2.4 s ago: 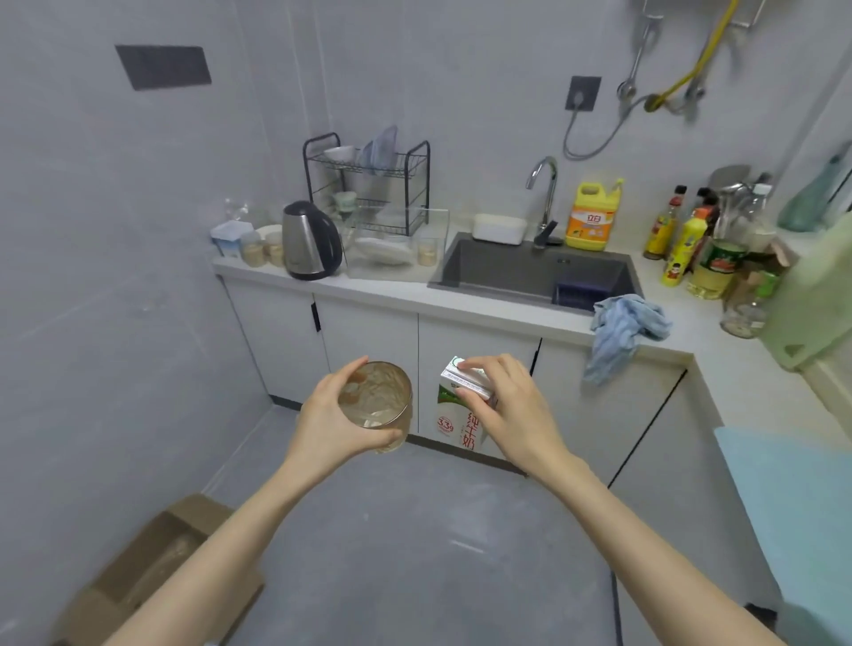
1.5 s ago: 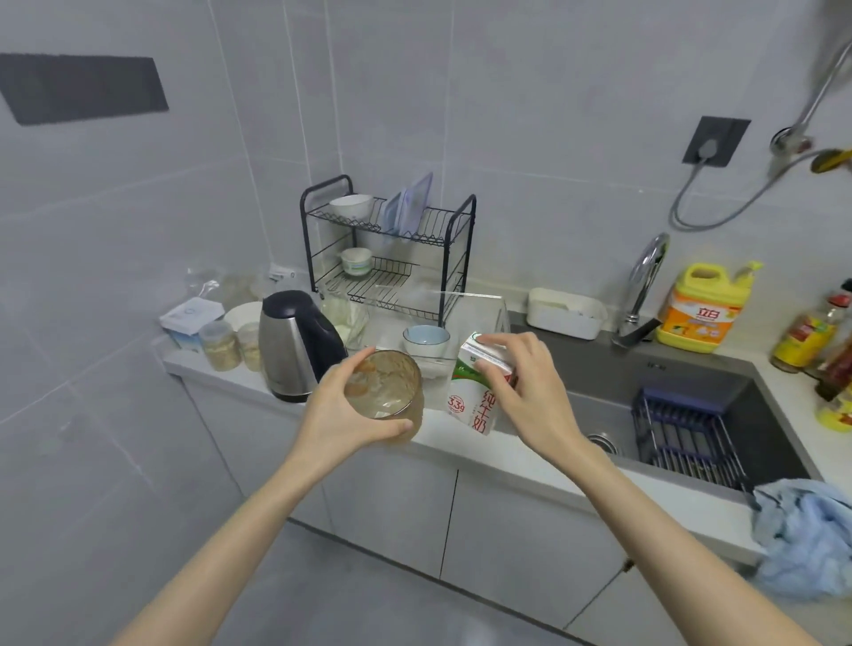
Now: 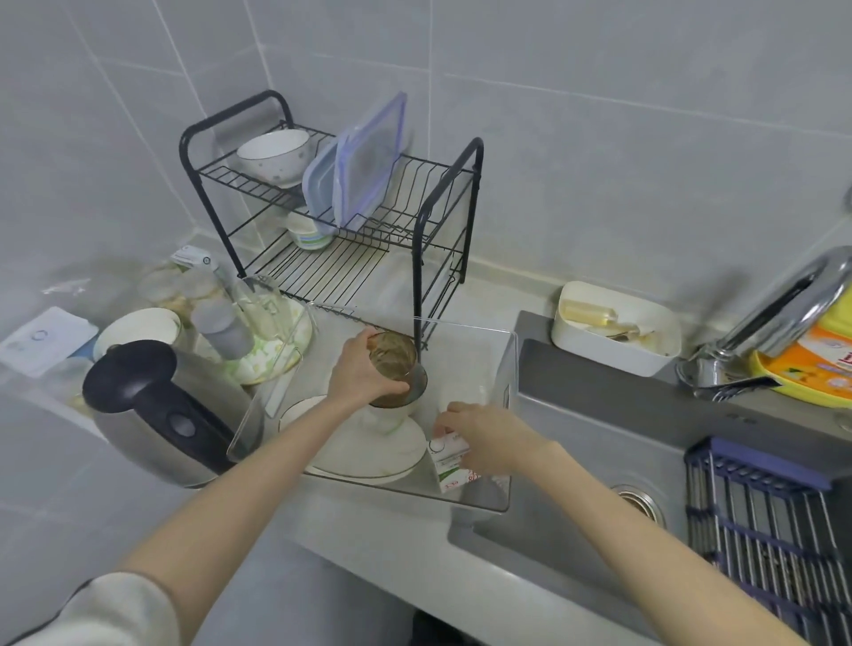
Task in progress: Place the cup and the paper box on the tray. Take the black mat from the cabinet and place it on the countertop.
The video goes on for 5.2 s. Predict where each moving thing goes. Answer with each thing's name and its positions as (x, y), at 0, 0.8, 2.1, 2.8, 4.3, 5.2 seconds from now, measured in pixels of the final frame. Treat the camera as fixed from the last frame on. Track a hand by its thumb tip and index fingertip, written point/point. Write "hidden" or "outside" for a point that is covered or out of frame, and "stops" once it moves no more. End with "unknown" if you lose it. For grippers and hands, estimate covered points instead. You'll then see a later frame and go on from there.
amber glass cup: (393, 362) (392, 372) outside hidden hidden hidden
small milk carton: (453, 461) (451, 459) outside hidden hidden hidden
left hand: (410, 387)/(380, 335) (408, 382)/(369, 335) outside unknown
right hand: (469, 449)/(435, 430) (459, 442)/(442, 423) outside unknown

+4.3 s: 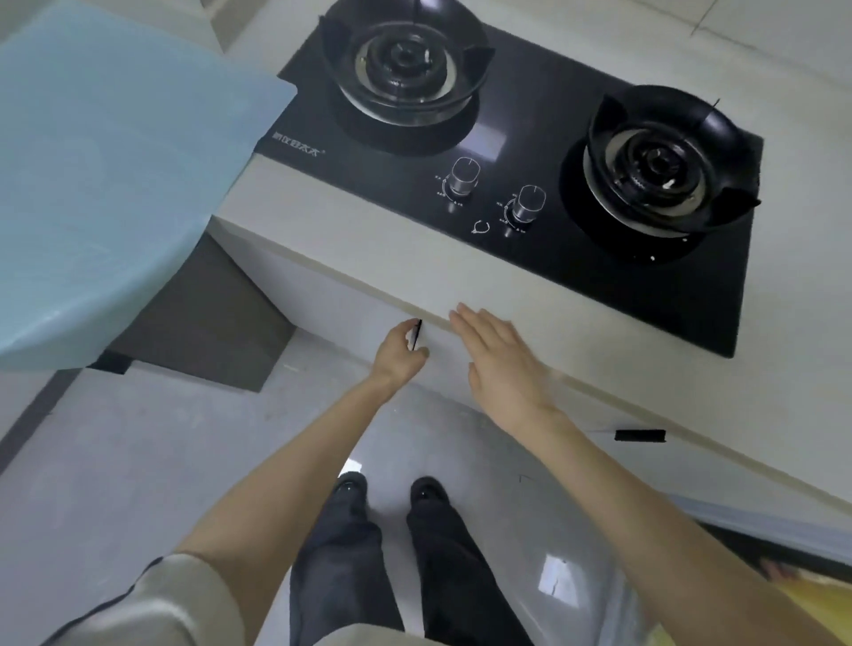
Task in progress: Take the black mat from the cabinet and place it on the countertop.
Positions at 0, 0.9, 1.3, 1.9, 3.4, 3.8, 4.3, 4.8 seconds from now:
round black mat with two handles: hidden (375, 306) (375, 306) (375, 306) (382, 316) (376, 323) (371, 338) (371, 337)
white cabinet door with black handle: (333, 304) (230, 358) (159, 383) (138, 376) (204, 320) stops
left hand: (424, 350)/(416, 320) (242, 446)/(237, 455) (49, 470)/(55, 477) outside (326, 369)/(325, 358) (334, 373)/(333, 364) (331, 377)/(333, 377) (350, 370)/(354, 364)
right hand: (485, 359)/(460, 305) (341, 431)/(309, 389) (216, 424)/(201, 377) (190, 417)/(183, 374) (380, 362)/(392, 342) (375, 370)/(371, 350) (381, 376)/(371, 357) (391, 380)/(379, 361)

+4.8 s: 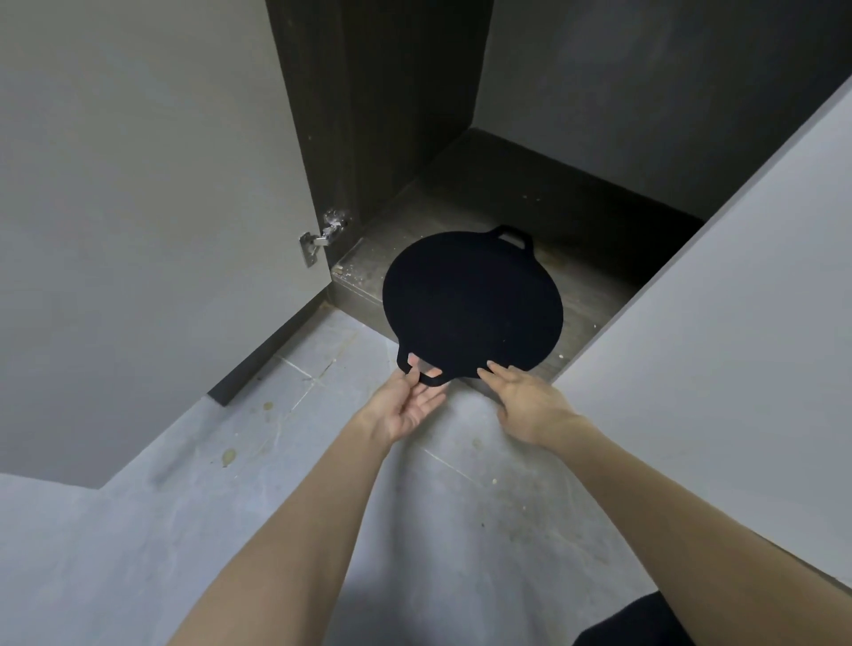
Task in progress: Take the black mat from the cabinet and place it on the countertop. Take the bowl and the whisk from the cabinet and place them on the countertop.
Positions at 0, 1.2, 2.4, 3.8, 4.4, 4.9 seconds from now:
round black mat with two handles: (473, 304) (278, 3) hidden hidden hidden hidden
left hand: (419, 369)/(428, 357) outside/(4, 471) unknown
right hand: (506, 401)/(481, 359) (701, 540)/(496, 429) unknown

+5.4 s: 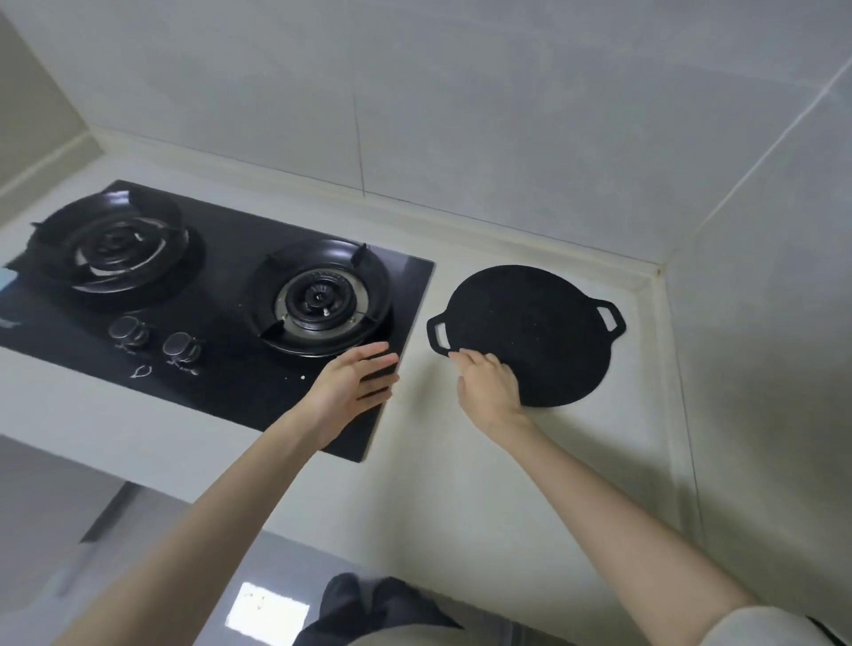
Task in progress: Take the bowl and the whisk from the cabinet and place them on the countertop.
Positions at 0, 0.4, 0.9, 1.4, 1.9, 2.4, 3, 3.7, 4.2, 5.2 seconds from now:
white cabinet door with black handle: outside outside outside outside outside outside (73, 491) (131, 449) (132, 442) (136, 439)
left hand: (379, 363)/(387, 345) (159, 428)/(166, 408) outside outside outside outside outside outside/(32, 492) (56, 489)/(82, 443) (79, 583)/(124, 526)
right hand: (470, 376)/(453, 349) (301, 419)/(277, 396) outside outside outside outside outside (90, 484)/(90, 442) (114, 478)/(95, 442) outside/(222, 591)

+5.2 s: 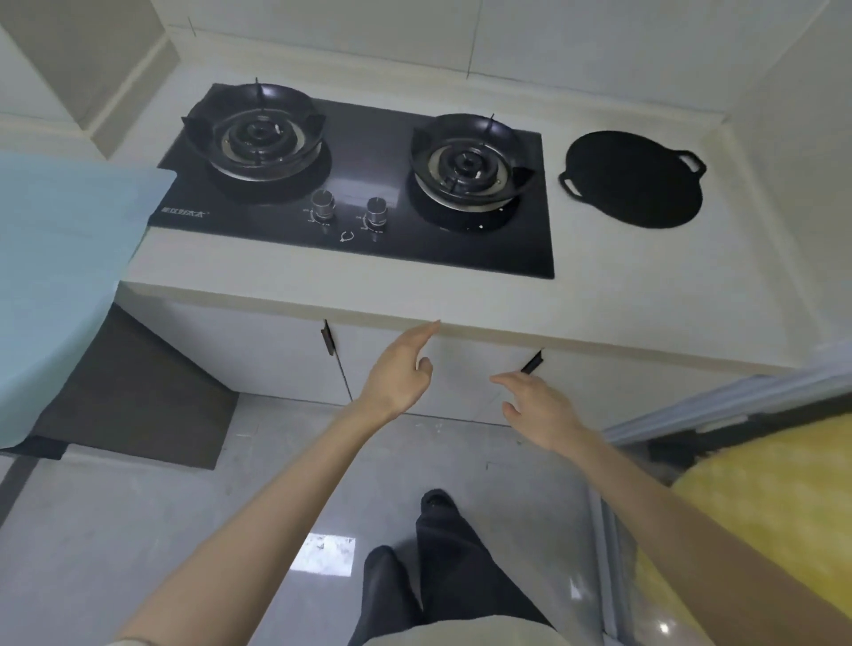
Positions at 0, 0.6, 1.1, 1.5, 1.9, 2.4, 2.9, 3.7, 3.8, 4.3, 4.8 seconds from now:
narrow white cabinet door with black handle: (619, 393) (619, 393) (627, 384) (648, 433) (682, 477) (721, 506) (766, 520) (760, 497) stops
left hand: (422, 357)/(436, 318) (507, 366)/(533, 318) (507, 400)/(517, 353) (521, 479)/(527, 431) (582, 559)/(586, 517) (669, 589)/(673, 553) (737, 584)/(736, 550) (574, 460)/(576, 447) (560, 453)/(563, 441) (524, 429)/(526, 419) (512, 419)/(513, 409)
right hand: (507, 400)/(492, 373) (553, 383)/(554, 359) (554, 389)/(546, 381) (611, 453)/(585, 469) (681, 547)/(686, 558) (805, 635)/(824, 577) outside (656, 485)/(652, 466) (626, 469)/(623, 457) (547, 430)/(542, 427) (528, 407)/(521, 409)

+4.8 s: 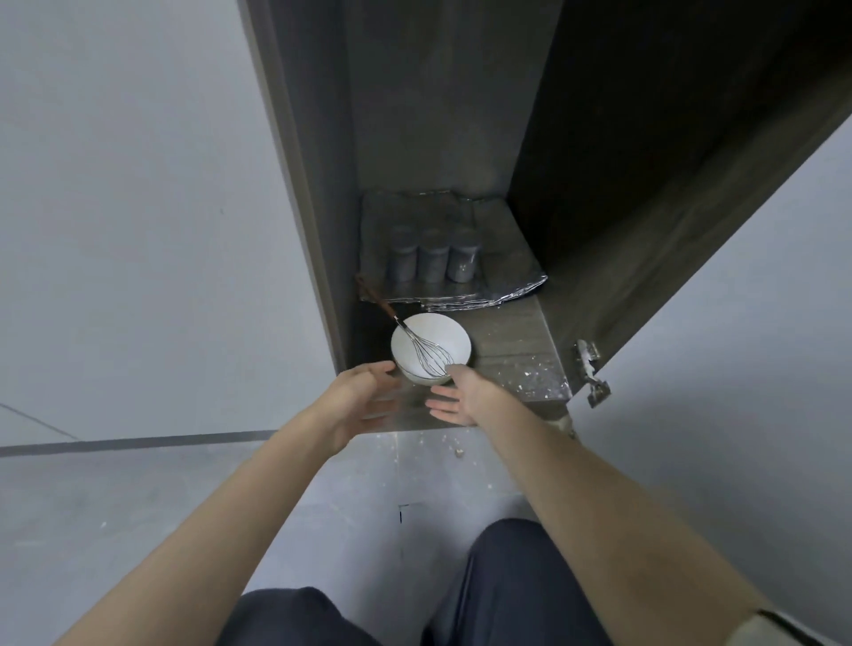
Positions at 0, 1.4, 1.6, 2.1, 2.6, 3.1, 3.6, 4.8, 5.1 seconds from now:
narrow white cabinet door with black handle: (745, 386) (745, 386) (745, 386) (745, 386) (745, 386) (745, 386) (745, 386) (692, 432) (617, 428)
white bowl: (430, 348) (715, 343) hidden hidden hidden hidden hidden hidden hidden
wire whisk with wooden handle: (406, 330) (520, 254) hidden hidden hidden hidden hidden hidden hidden
left hand: (394, 385)/(400, 366) (579, 173)/(469, 352) unknown
right hand: (446, 368)/(436, 379) outside unknown

